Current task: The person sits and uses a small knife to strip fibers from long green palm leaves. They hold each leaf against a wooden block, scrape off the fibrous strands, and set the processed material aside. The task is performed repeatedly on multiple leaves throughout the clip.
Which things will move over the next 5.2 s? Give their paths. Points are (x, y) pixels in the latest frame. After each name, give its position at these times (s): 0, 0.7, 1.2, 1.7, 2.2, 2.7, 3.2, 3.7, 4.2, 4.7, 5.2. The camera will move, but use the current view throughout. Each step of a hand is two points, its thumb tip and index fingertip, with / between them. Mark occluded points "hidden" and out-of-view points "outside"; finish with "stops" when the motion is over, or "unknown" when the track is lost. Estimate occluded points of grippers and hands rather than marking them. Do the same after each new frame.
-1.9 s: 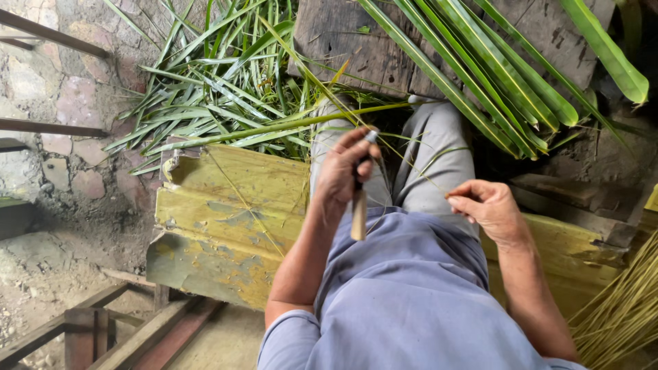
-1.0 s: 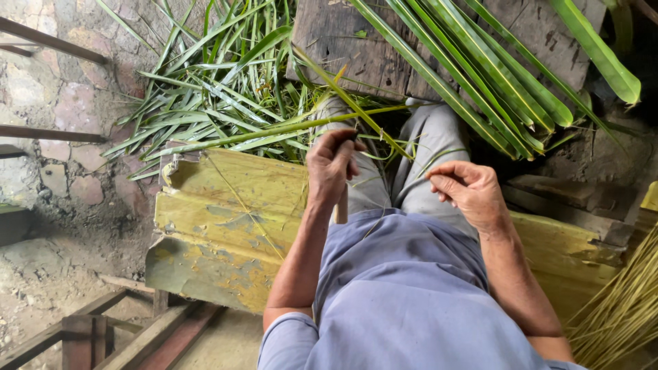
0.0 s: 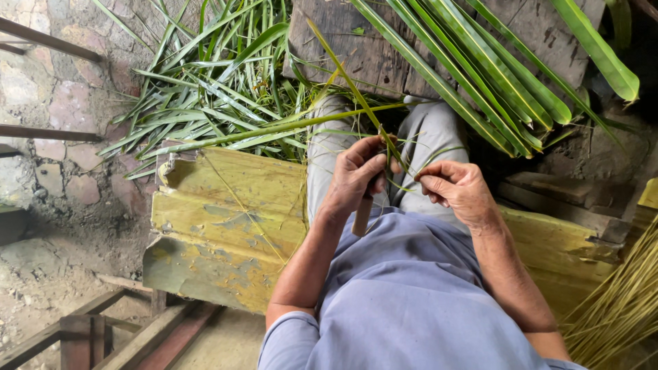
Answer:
small knife with wooden handle: (371, 190) (379, 198) (356, 186) (229, 160) (383, 210) (369, 203) (310, 178) (374, 208) (344, 188) (326, 186) (285, 167)
thin yellow-green palm midrib: (364, 105) (360, 125) (360, 135) (386, 167) (360, 123) (360, 141) (372, 160) (370, 132) (374, 148) (393, 129) (379, 157)
left hand: (387, 155)/(392, 139) (391, 156)/(396, 144) (359, 141)/(362, 129) (192, 132)/(184, 123) (402, 173)/(405, 158) (379, 157)/(380, 146) (301, 130)/(297, 116) (387, 166)/(387, 146) (344, 142)/(343, 129) (327, 138)/(321, 121) (271, 122)/(271, 123)
right hand: (422, 180)/(421, 175) (426, 180)/(427, 176) (435, 190)/(437, 184) (475, 188)/(474, 187) (425, 178)/(423, 175) (428, 189)/(427, 185) (455, 196)/(455, 191) (435, 184)/(437, 177) (450, 198)/(451, 192) (464, 179)/(462, 176) (454, 191)/(453, 187)

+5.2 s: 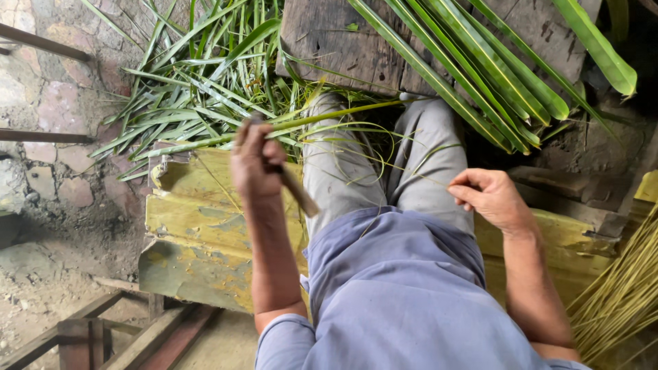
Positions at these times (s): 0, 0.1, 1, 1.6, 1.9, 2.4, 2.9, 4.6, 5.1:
small knife with wooden handle: (280, 170) (261, 168) (373, 205) (257, 191) (237, 198) (213, 185) (186, 178) (335, 148) (333, 152)
thin yellow-green palm midrib: (375, 156) (375, 159) (353, 137) (385, 167) (435, 94) (585, 18) hidden hidden hidden
left hand: (264, 124)/(263, 125) (231, 128)/(229, 116) (390, 166)/(392, 152) (237, 151)/(230, 132) (217, 158)/(210, 137) (174, 151)/(166, 138) (134, 156)/(126, 136) (332, 113)/(353, 103) (330, 116)/(351, 105)
right hand: (451, 190)/(449, 186) (455, 193)/(453, 189) (414, 179)/(413, 175) (473, 174)/(470, 170) (495, 127)/(500, 120) (567, 69)/(574, 66) (555, 107)/(557, 110) outside unknown

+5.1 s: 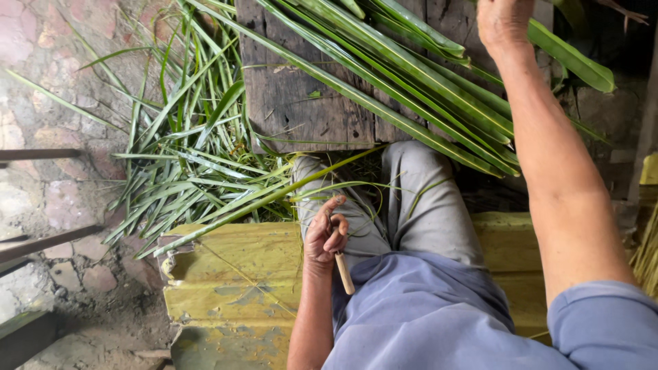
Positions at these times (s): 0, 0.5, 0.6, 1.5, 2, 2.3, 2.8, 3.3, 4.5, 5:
small knife with wooden handle: (337, 251) (338, 250) (341, 252) (376, 269) (380, 268) (380, 269) (388, 276) (390, 273) (389, 264) (373, 262)
long green palm leaf: hidden hidden (482, 2) (376, 122) (305, 119) (297, 119) (308, 134) (294, 148) (297, 153) (299, 173)
left hand: (326, 216)/(343, 198) (327, 217)/(343, 196) (329, 216)/(345, 196) (375, 228)/(375, 217) (371, 232)/(368, 221) (374, 235)/(373, 227) (389, 237)/(388, 225) (392, 233)/(395, 224) (396, 225)/(393, 219) (381, 223)/(375, 219)

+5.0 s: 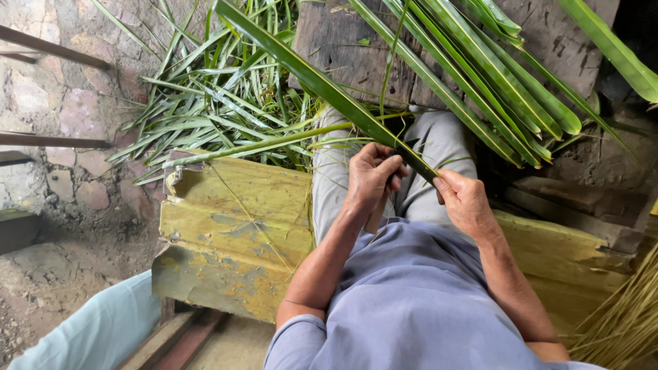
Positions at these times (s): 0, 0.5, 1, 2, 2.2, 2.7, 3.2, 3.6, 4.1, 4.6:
small knife with wooden handle: (382, 195) (357, 180) (396, 204) (344, 167) (343, 167) (278, 160) (297, 170) (327, 181) (354, 183) (338, 179)
long green palm leaf: (334, 95) (332, 120) (387, 151) (419, 165) (420, 168) (435, 168) (584, 129) (515, 165) (447, 161) (408, 162)
left hand: (400, 158)/(396, 153) (360, 139)/(353, 138) (400, 160)/(391, 163) (342, 134)/(331, 139) (340, 134)/(329, 139) (250, 136)/(248, 137) (295, 142)/(288, 143) (340, 161)/(335, 156) (367, 156)/(362, 147) (345, 142)/(345, 148)
right hand: (437, 179)/(430, 181) (452, 194)/(444, 192) (431, 185)/(430, 164) (487, 204)/(483, 192) (487, 206)/(482, 193) (511, 205)/(507, 192) (586, 184)/(590, 166) (609, 146)/(620, 135) (465, 163)/(471, 163) (408, 175)/(408, 166)

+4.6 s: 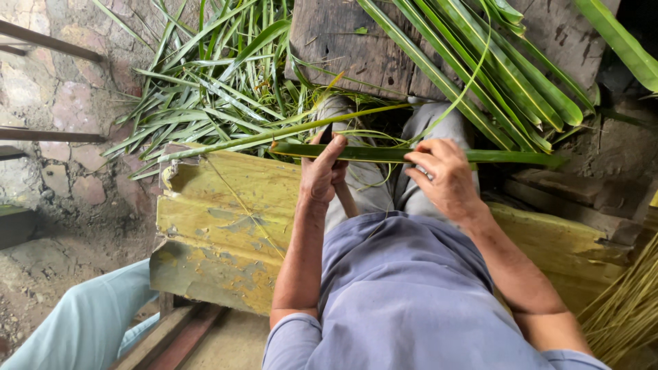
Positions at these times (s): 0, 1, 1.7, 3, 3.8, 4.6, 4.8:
small knife with wooden handle: (335, 173) (372, 184) (357, 179) (308, 163) (383, 198) (324, 179) (240, 158)
long green palm leaf: (406, 155) (405, 144) (395, 148) (409, 185) (395, 172) (433, 163) (434, 143)
left hand: (342, 135)/(343, 141) (380, 159)/(380, 150) (365, 150)/(363, 145) (306, 133)/(302, 131) (389, 154)/(393, 165) (317, 130)/(315, 144) (194, 131)/(219, 136)
right hand: (406, 168)/(407, 159) (419, 147)/(415, 146) (397, 161)/(403, 158) (434, 198)/(440, 204) (420, 191)/(421, 199) (444, 179)/(450, 185) (456, 169)/(454, 174)

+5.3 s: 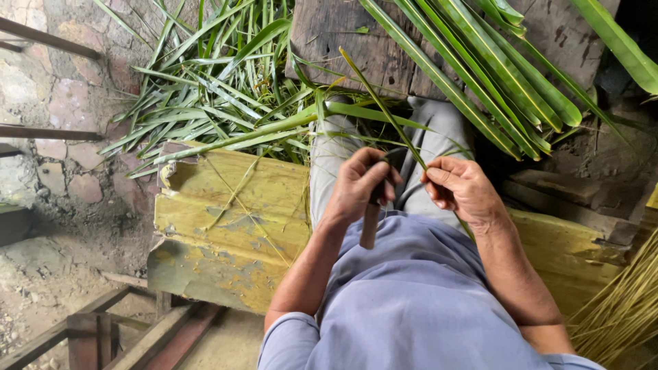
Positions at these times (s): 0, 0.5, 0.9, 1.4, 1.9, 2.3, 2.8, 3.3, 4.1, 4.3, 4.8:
small knife with wooden handle: (375, 200) (384, 210) (384, 211) (386, 208) (369, 201) (346, 182) (331, 170) (330, 171) (315, 178) (373, 205) (385, 214)
long green palm leaf: (409, 146) (409, 148) (409, 149) (404, 155) (404, 164) (409, 180) (402, 175) (406, 174) (428, 146) (418, 146) (405, 155)
left hand: (385, 166)/(388, 158) (407, 180)/(416, 163) (407, 179)/(414, 162) (412, 178)/(419, 164) (388, 163)/(391, 149) (353, 141)/(354, 128) (332, 129)/(331, 115) (333, 130)/(331, 117) (306, 131)/(293, 112) (387, 167)/(391, 142) (409, 183)/(417, 163)
right hand: (429, 169)/(424, 173) (429, 170)/(420, 169) (427, 171)/(419, 168) (423, 174)/(415, 177) (428, 189)/(422, 192) (436, 204)/(431, 209) (433, 199)/(428, 203) (436, 197)/(431, 201) (450, 178)/(446, 180) (435, 172)/(431, 174) (420, 178)/(422, 175)

